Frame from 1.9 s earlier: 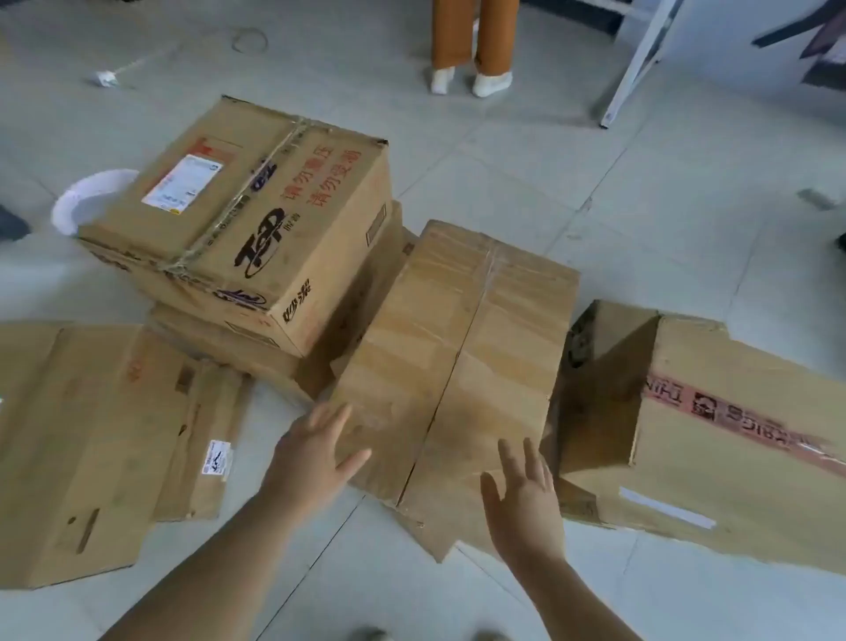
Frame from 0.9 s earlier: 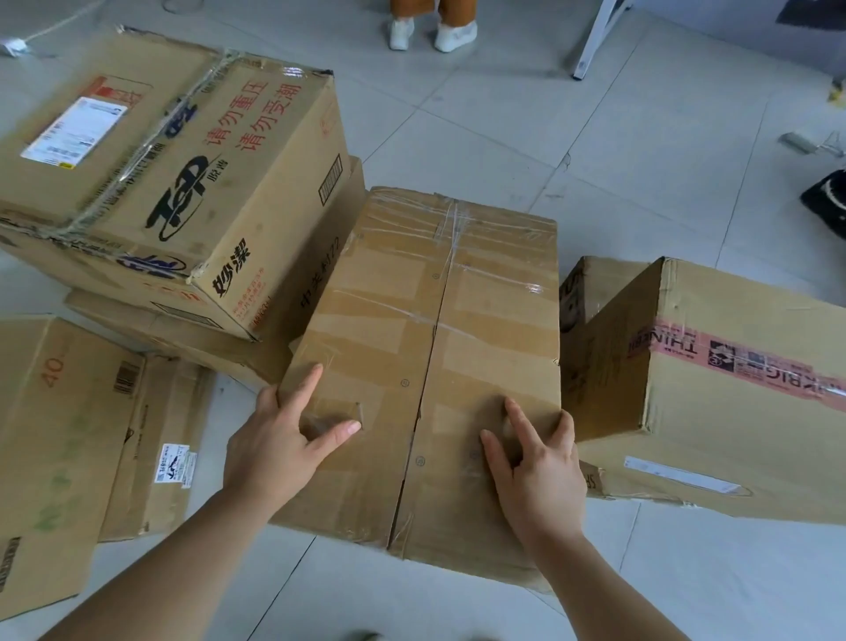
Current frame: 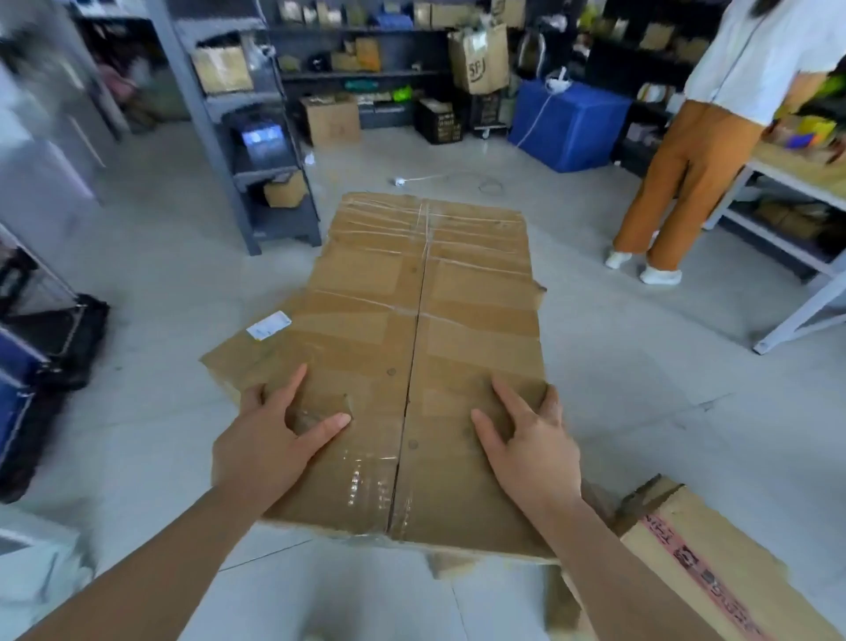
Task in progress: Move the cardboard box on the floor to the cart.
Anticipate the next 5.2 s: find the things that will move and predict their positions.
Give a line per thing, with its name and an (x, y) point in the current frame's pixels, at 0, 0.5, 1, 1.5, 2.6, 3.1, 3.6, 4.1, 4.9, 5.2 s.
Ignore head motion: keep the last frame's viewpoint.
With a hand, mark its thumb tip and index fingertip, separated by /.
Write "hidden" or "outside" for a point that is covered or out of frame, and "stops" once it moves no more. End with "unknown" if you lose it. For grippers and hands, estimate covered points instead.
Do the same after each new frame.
flat cardboard box wrapped in clear tape: (411, 367) outside hidden hidden hidden outside outside outside outside outside
left hand: (344, 409)/(302, 358) outside unknown
right hand: (476, 410)/(493, 373) outside unknown

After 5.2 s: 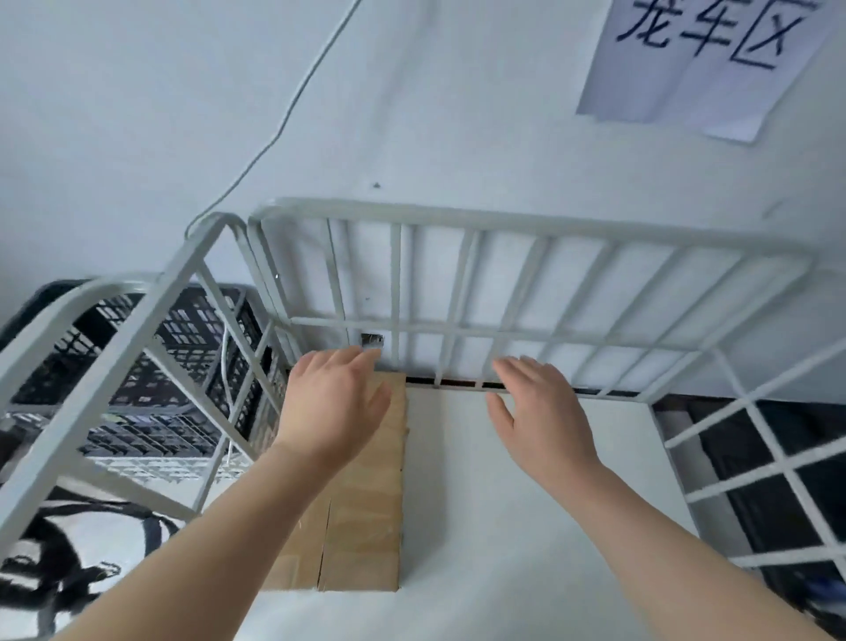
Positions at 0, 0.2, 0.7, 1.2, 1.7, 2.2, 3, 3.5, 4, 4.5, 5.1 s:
left hand: (389, 380)/(377, 349) (479, 406)/(465, 359) unknown
right hand: (500, 391)/(502, 382) (632, 442)/(634, 412) unknown

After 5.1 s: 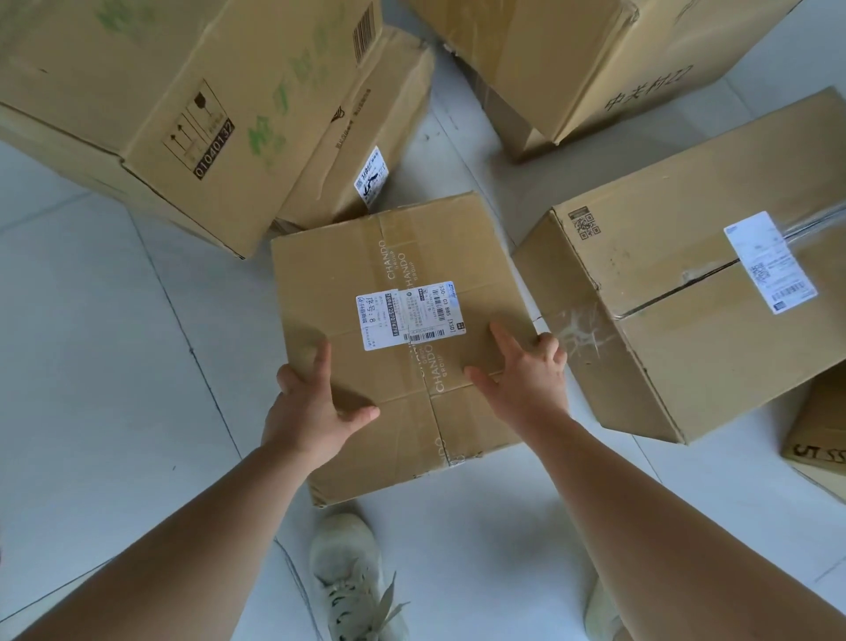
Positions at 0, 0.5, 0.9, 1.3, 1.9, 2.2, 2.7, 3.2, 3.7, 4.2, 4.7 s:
small square cardboard box with shipping label: (407, 337) (400, 370) (400, 370) (400, 370) (400, 370) (400, 370) (400, 370) (400, 370) hidden hidden hidden
long cardboard box with label across the seam: (707, 271) (707, 271) (707, 271) (758, 263) (777, 267) outside hidden hidden hidden hidden hidden
left hand: (378, 409)/(320, 338) (396, 362)/(366, 313) (584, 260)/(588, 220) (638, 257)/(650, 203) (672, 272)/(671, 194) (767, 256)/(718, 165) unknown
right hand: (469, 364)/(498, 319) (504, 346)/(525, 308) (717, 317)/(755, 289) (711, 356)/(762, 352) (742, 348)/(804, 358) outside unknown

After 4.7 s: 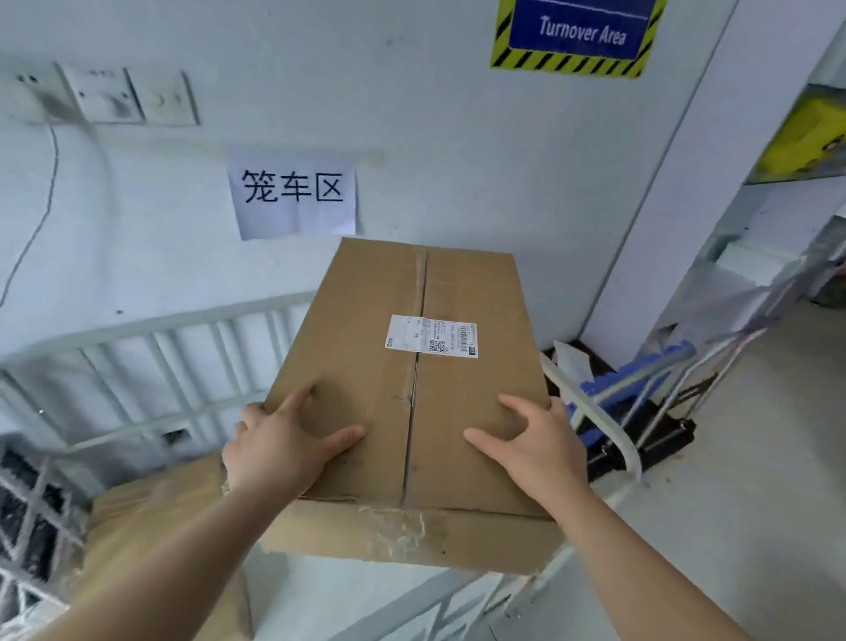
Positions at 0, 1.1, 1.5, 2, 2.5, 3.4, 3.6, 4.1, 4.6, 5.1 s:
long cardboard box with label across the seam: (414, 390) (312, 443) (310, 469) (303, 477) (292, 490) (310, 484) stops
left hand: (364, 423)/(311, 380) (290, 470)/(246, 475) (293, 499)/(255, 506) (292, 519)/(254, 517) (285, 548)/(244, 538) (304, 402)/(296, 400) (335, 383)/(327, 369) (507, 416)/(499, 395) outside outside
right hand: (467, 429)/(499, 390) (347, 447)/(359, 428) (341, 471)/(351, 452) (337, 497)/(349, 471) (334, 520)/(339, 487) (361, 390)/(361, 376) (396, 383)/(396, 366) (581, 438)/(595, 414) outside outside

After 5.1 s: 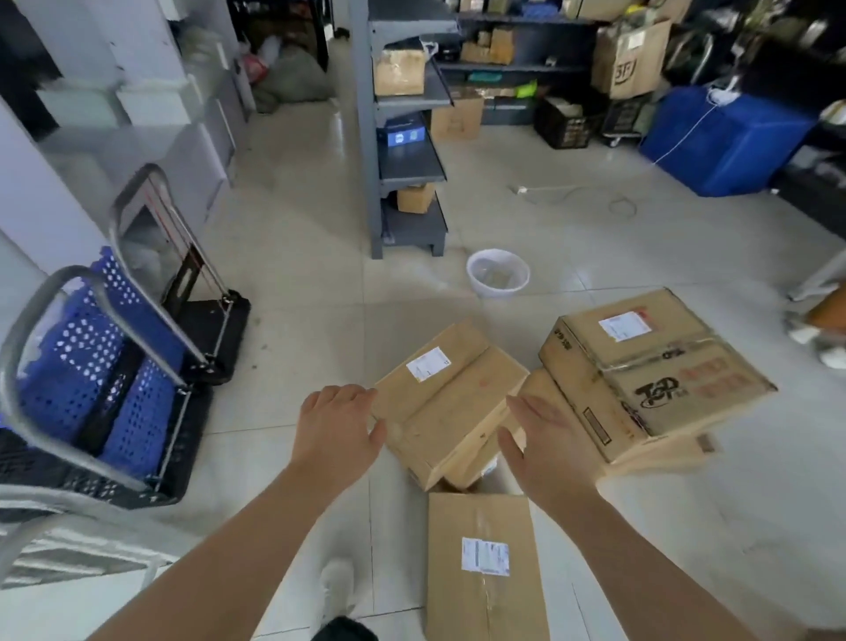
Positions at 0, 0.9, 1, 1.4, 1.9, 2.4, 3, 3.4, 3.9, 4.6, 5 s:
cardboard box with red 40 and green print: (447, 399) (447, 399) (447, 399) (446, 395) (438, 386) (395, 348) (235, 295) outside outside outside outside
left hand: (383, 419)/(374, 395) (403, 386)/(402, 367) (404, 392)/(401, 371) (405, 401)/(401, 372) (408, 388)/(397, 362) (367, 362)/(342, 338) (205, 339)/(128, 326) outside unknown
right hand: (502, 426)/(508, 395) (448, 412)/(462, 406) (446, 417)/(462, 408) (440, 429)/(462, 418) (440, 406)/(465, 403) (413, 366)/(434, 352) (285, 307)/(306, 269) outside/(0, 243) outside outside outside

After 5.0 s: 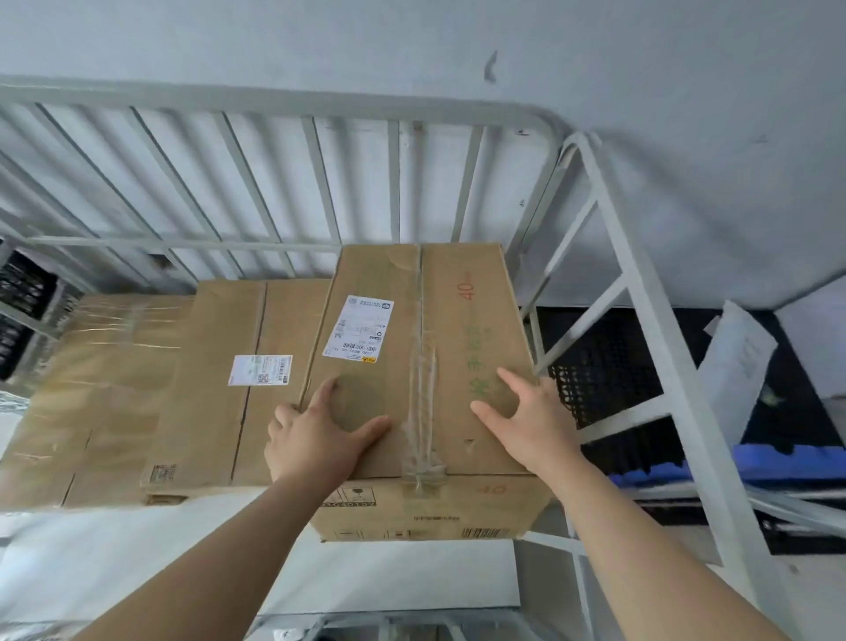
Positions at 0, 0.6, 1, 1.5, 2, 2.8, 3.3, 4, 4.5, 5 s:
cardboard box with red 40 and green print: (423, 377) (414, 379) (412, 368) (412, 356) (418, 371) (418, 371) (418, 371) hidden hidden hidden
left hand: (389, 412)/(331, 372) (392, 405)/(353, 380) (389, 412)/(354, 381) (387, 411)/(355, 377) (378, 377)/(369, 367) (455, 460)/(470, 366) unknown
right hand: (473, 399)/(499, 363) (448, 395)/(469, 371) (440, 404)/(462, 377) (436, 400)/(457, 373) (435, 384)/(449, 362) (618, 534)/(694, 458) unknown

